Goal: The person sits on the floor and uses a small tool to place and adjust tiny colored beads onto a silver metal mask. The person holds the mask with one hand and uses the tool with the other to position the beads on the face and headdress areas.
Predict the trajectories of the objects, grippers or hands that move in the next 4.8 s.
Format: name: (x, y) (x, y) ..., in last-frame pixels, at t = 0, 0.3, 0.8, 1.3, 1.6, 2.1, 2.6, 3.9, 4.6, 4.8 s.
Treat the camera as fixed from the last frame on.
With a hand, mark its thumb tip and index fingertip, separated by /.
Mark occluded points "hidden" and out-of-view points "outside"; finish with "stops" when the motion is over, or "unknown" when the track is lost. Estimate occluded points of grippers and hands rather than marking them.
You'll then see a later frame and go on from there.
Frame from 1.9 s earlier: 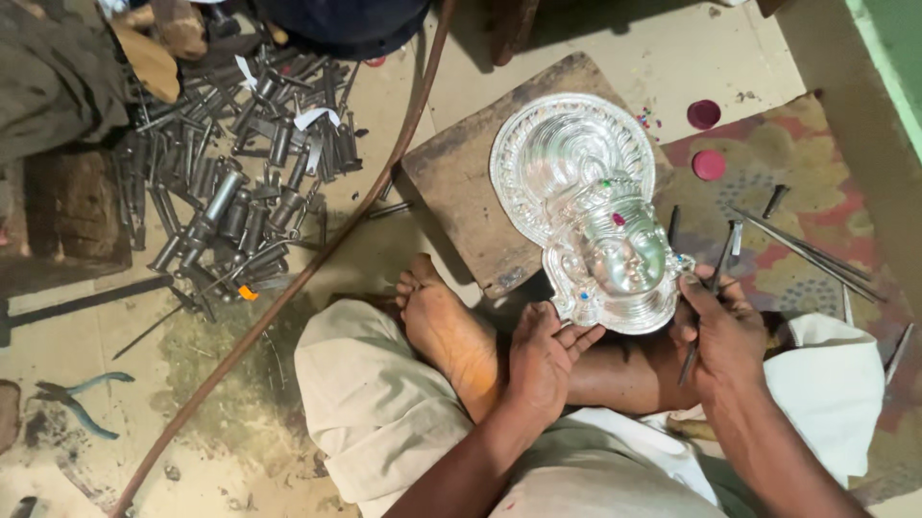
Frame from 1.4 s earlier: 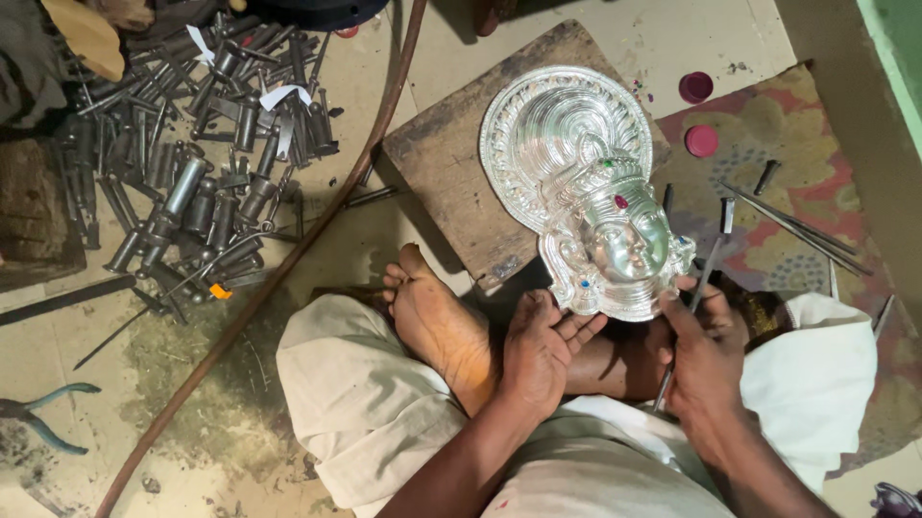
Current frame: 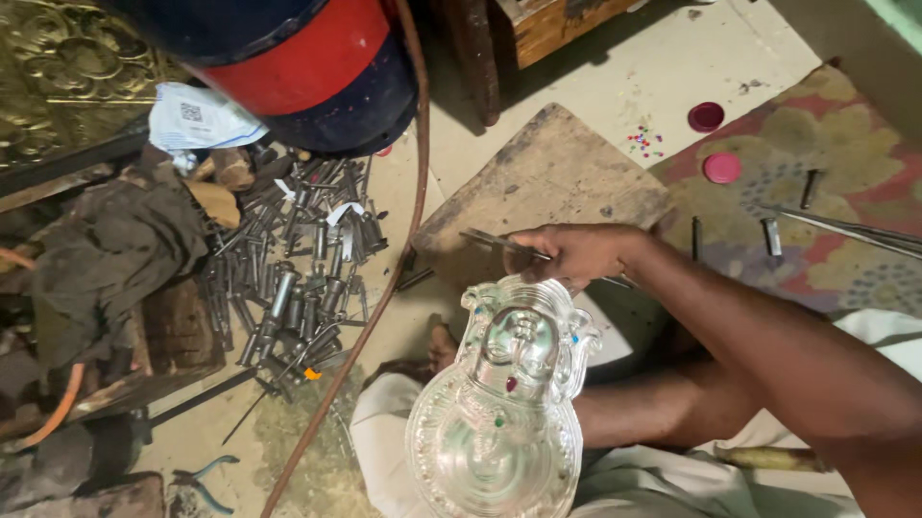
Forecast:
embossed silver mask: (504, 403) (499, 401) (482, 380) (455, 351) (441, 350) (432, 354) (429, 348) (439, 347) stops
thin metal hand file: (536, 255) (531, 260) (484, 239) (554, 310) (545, 319) (548, 349) (537, 352) (525, 350) (520, 338) (520, 335)
left hand: (396, 418)/(394, 408) (401, 438)/(394, 424) (477, 323)/(458, 276) (520, 327)/(476, 269) (511, 318)/(460, 267) (500, 321)/(459, 273) (480, 311)/(452, 269) (492, 319)/(458, 267) (506, 327)/(463, 268) (506, 324)/(459, 266)
right hand: (530, 297)/(517, 289) (505, 271)/(494, 263) (485, 280)/(480, 262) (564, 324)/(542, 296) (563, 352)/(548, 333) (565, 371)/(555, 359) (549, 375)/(546, 362) (544, 385)/(543, 362) (543, 368)/(528, 329) (539, 371)/(528, 335)

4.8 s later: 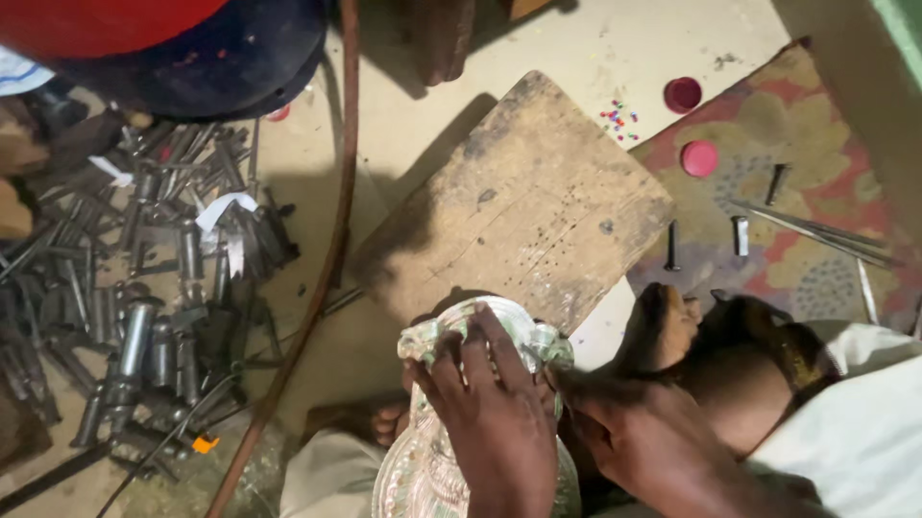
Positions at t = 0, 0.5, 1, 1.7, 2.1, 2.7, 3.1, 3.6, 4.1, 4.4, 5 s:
thin metal hand file: (556, 381) (573, 385) (566, 377) (563, 375) (563, 372) (567, 384) (577, 402) (562, 384) (557, 367) (571, 376) (552, 371)
right hand: (591, 429)/(568, 381) (591, 421)/(571, 385) (588, 415)/(564, 382) (589, 411)/(555, 384) (591, 415)/(588, 404) (605, 436)/(586, 406) (615, 450)/(590, 415) (597, 441)/(587, 422) (600, 434)/(582, 399) (604, 439)/(576, 400) (599, 425)/(596, 411)

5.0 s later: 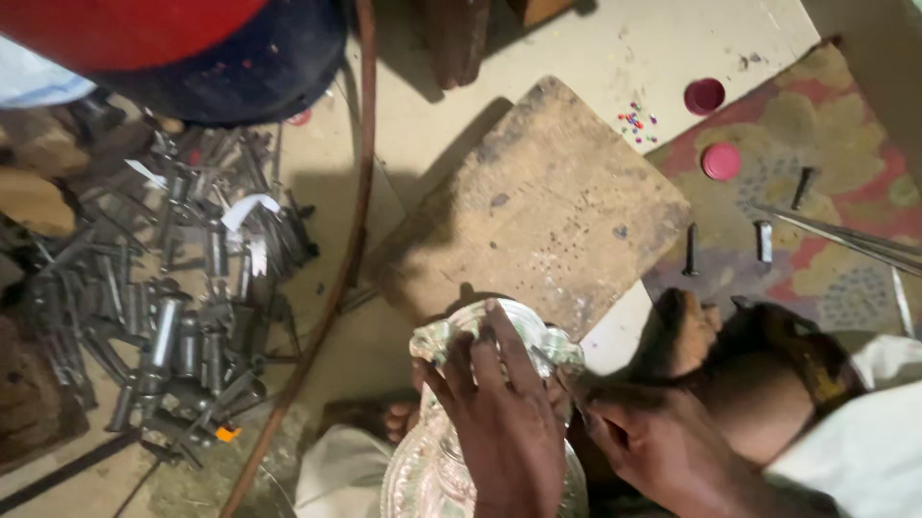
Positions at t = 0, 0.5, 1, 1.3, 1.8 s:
embossed silver mask: (486, 427) (492, 429) (498, 432) (504, 434) (543, 430)
thin metal hand file: (562, 378) (566, 379) (573, 378) (571, 379) (684, 378)
left hand: (558, 376)/(493, 314) (560, 383)/(495, 312) (564, 382)/(494, 313) (566, 379)/(492, 308) (579, 357)/(522, 281)
right hand: (609, 434)/(605, 420) (597, 420)/(580, 390) (606, 422)/(589, 402) (620, 422)/(592, 390) (702, 401)/(683, 372)

